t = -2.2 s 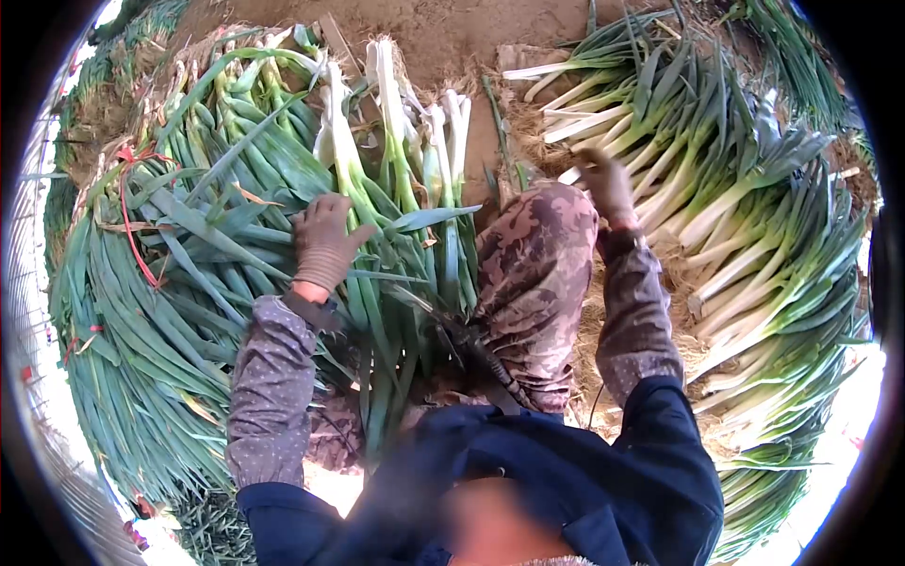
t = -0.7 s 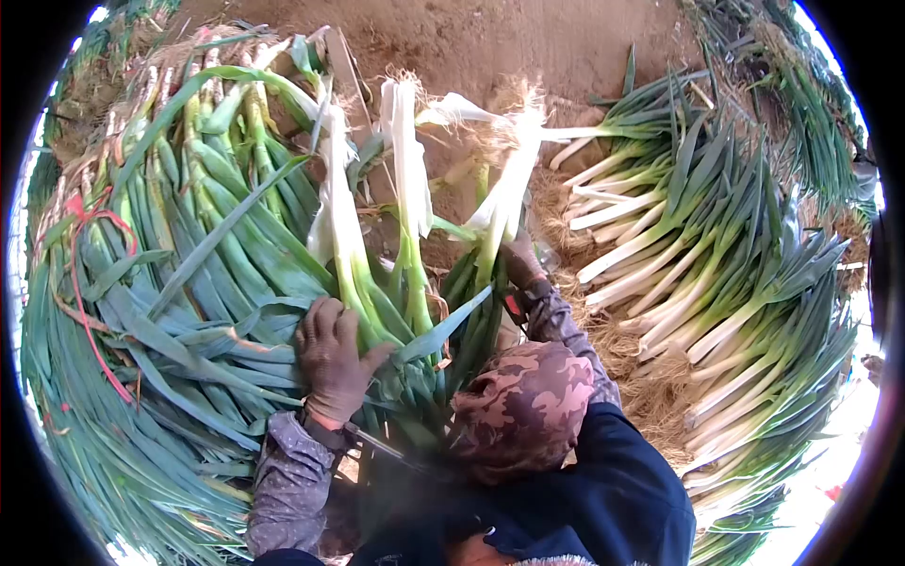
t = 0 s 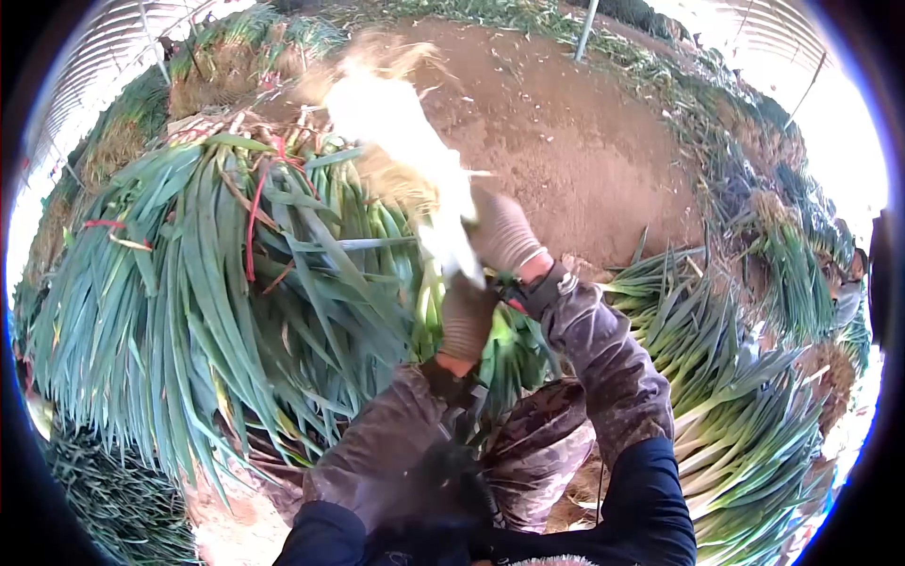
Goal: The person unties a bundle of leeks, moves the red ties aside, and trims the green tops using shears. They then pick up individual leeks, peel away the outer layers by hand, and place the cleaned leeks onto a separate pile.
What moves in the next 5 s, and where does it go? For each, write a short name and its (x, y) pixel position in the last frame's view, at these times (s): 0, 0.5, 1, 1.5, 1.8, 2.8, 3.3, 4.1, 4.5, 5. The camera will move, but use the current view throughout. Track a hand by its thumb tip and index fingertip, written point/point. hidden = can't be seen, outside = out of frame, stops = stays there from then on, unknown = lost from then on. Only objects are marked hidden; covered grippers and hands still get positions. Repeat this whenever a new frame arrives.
pair of leeks with roots: (452, 255) (388, 304) (378, 355) (459, 302) (466, 324) (535, 459) (649, 353) (561, 320) (442, 322) (445, 383)
leek outer skin with long leaves: hidden hidden hidden (313, 252) (355, 235) (292, 139) (393, 328) hidden hidden hidden
left hand: (502, 289)/(483, 279) (347, 265)/(358, 267) (321, 277)/(339, 270) (329, 290)/(333, 299) (361, 277)/(286, 235) (242, 84)/(239, 75) (434, 408)/(436, 398) (439, 289)/(466, 253) (447, 357)/(449, 356) (446, 412)/(451, 403)
right hand: (459, 221)/(469, 204) (498, 212)/(513, 190) (413, 348)/(427, 333) (471, 289)/(485, 291) (493, 310)/(513, 292) (556, 411)/(560, 392) (614, 337)/(611, 325) (561, 332)/(556, 297) (487, 281)/(501, 259) (431, 393)/(422, 398)

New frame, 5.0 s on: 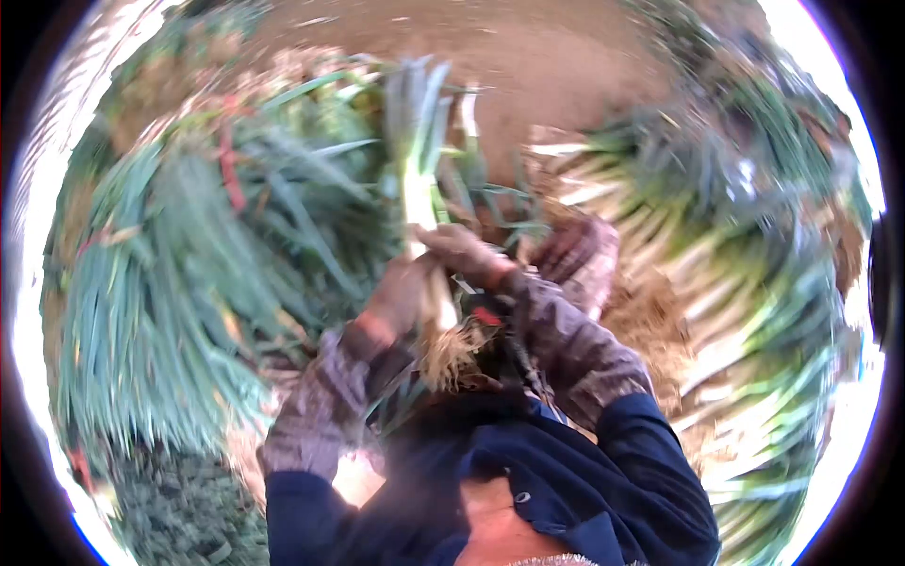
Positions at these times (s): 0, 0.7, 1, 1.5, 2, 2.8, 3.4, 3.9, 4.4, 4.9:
pair of leeks with roots: (421, 219) (633, 120) (787, 349) (746, 368) hidden hidden hidden hidden hidden hidden
thick leek: hidden hidden hidden (430, 181) (430, 181) (491, 154) (516, 139) (512, 125) (484, 148) (508, 140)
slender leek: hidden hidden hidden hidden (411, 190) (422, 181) (500, 194) (509, 167) (484, 181) (502, 182)
leek outer skin with a green leaf: hidden hidden hidden hidden hidden hidden (433, 92) (461, 79) (363, 2) (360, 42)
left hand: (436, 258)/(442, 256) (641, 20)/outside (715, 244)/(700, 191) (453, 235)/(445, 223) (434, 240)/(425, 226) (430, 189)/(414, 181) (481, 165)/(456, 136) (488, 114)/(487, 111) (375, 5)/outside (361, 82)/(360, 62)
right hand: (413, 239)/(411, 254) (626, 234)/(654, 185) (757, 371)/(777, 373) (732, 358)/(737, 365) (465, 153)/(471, 157) (475, 157)/(477, 170) (514, 130)/(494, 150) (525, 136)/(492, 167) (493, 159)/(472, 194) (495, 147)/(490, 156)

